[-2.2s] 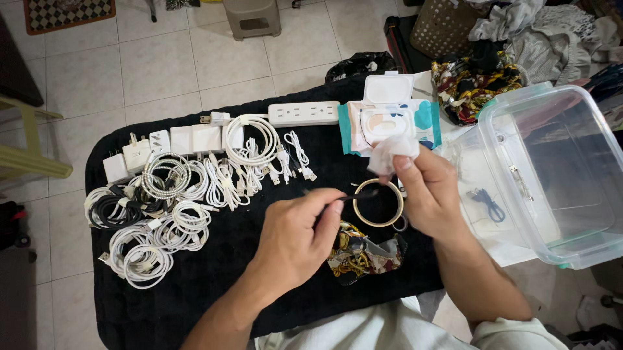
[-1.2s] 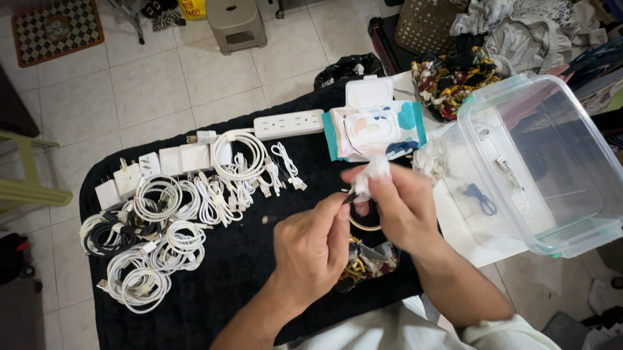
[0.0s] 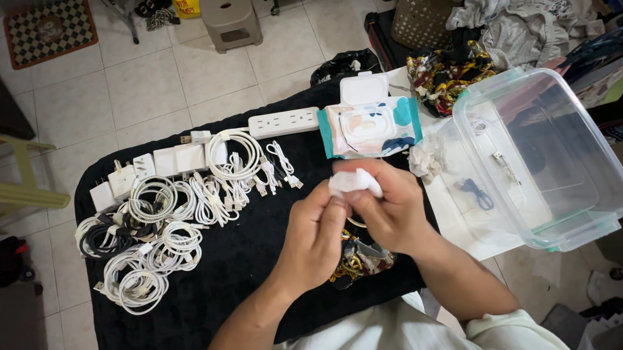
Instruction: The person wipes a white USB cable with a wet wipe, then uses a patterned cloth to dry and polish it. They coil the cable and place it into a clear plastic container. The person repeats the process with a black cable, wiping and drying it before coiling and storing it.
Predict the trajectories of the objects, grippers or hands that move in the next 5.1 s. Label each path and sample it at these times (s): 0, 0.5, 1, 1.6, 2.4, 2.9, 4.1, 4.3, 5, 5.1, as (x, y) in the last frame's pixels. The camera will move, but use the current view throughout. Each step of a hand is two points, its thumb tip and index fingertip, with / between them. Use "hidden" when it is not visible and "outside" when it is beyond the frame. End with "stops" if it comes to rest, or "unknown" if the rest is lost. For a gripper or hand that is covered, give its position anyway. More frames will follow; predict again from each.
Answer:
short black USB cable: (337, 181) (338, 175) (350, 180) (339, 173) (328, 173) (328, 169) (331, 159) (338, 180) hidden hidden
white wet wipe: (354, 183) (337, 169) (363, 149) (350, 158) (368, 149) (345, 173) (323, 171) (337, 167) (328, 213) (323, 215)
left hand: (337, 198)/(345, 210) (332, 189)/(342, 193) (346, 193)/(348, 201) (340, 187)/(336, 187) (325, 182)/(327, 180) (323, 185)/(327, 178) (332, 182)/(324, 173) (331, 193)/(327, 178) (325, 208)/(313, 218) (320, 207)/(313, 221)
right hand: (363, 186)/(348, 170) (358, 185)/(333, 173) (379, 141)/(352, 153) (366, 153)/(336, 157) (378, 135)/(350, 144) (343, 179)/(343, 166) (337, 166)/(317, 167) (344, 163)/(331, 174) (327, 220)/(333, 213) (326, 221)/(331, 214)

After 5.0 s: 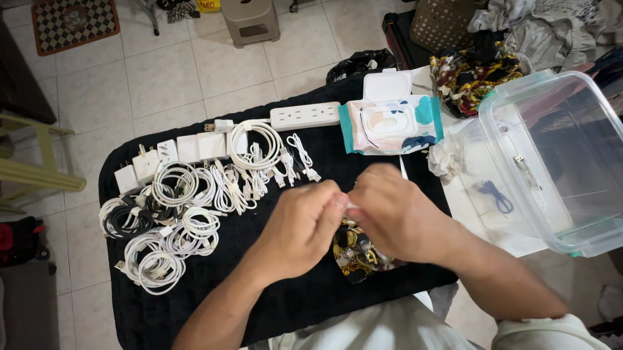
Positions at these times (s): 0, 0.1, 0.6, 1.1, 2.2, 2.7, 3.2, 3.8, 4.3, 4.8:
short black USB cable: hidden hidden hidden (288, 213) (296, 227) (356, 217) (329, 216) (328, 224) (323, 210) (321, 196)
white wet wipe: (349, 205) (344, 207) (348, 241) (363, 238) (369, 248) (364, 220) (380, 201) (361, 233) (427, 179) (435, 181)
black and yellow patterned cloth: (362, 255) (362, 255) (362, 255) (362, 255) (362, 255) (362, 255) (362, 255) (362, 255) (362, 255) (349, 241)
left hand: (347, 200)/(334, 210) (342, 199)/(333, 213) (349, 221)/(329, 234) (222, 185)/(233, 210) (234, 200)/(233, 234) (356, 221)/(347, 219) (309, 215)/(290, 235) (308, 213)/(294, 238) (310, 211)/(307, 226) (303, 203)/(307, 218)
right hand: (348, 212)/(354, 205) (347, 213)/(353, 206) (350, 234)/(352, 234) (366, 238)/(366, 237) (372, 244)/(373, 243) (367, 224)/(371, 221) (390, 197)/(369, 200) (358, 235)/(359, 236) (420, 188)/(425, 171) (359, 236)/(355, 220)

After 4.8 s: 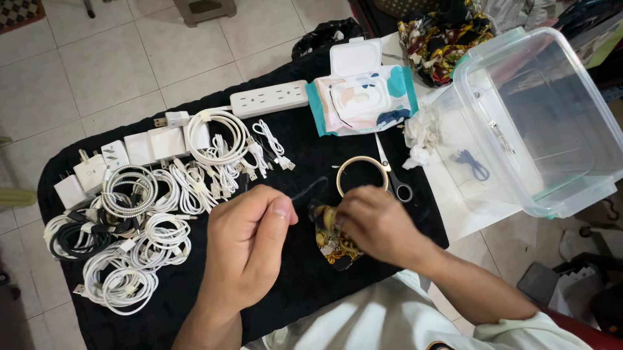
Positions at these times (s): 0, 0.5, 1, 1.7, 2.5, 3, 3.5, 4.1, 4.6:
short black USB cable: (302, 192) (307, 231) (278, 212) hidden hidden (323, 197) (324, 190) (325, 182) hidden
black and yellow patterned cloth: (336, 236) (364, 180) (313, 253) (323, 232) (347, 197) (363, 189) (374, 170) (373, 155) (347, 183)
left hand: (283, 202)/(289, 218) (282, 206)/(288, 221) (257, 210)/(251, 239) (303, 222)/(287, 230) (331, 229)/(323, 219) (319, 209)/(316, 198) (339, 209)/(333, 211) (321, 193)/(319, 197) (332, 202)/(328, 207)
right hand: (345, 227)/(340, 210) (410, 169)/(397, 146) (329, 222)/(321, 219) (330, 213)/(318, 224) (362, 192)/(351, 199) (369, 171)/(343, 161) (375, 130)/(359, 133) (402, 141)/(366, 136) (350, 180)/(347, 181)

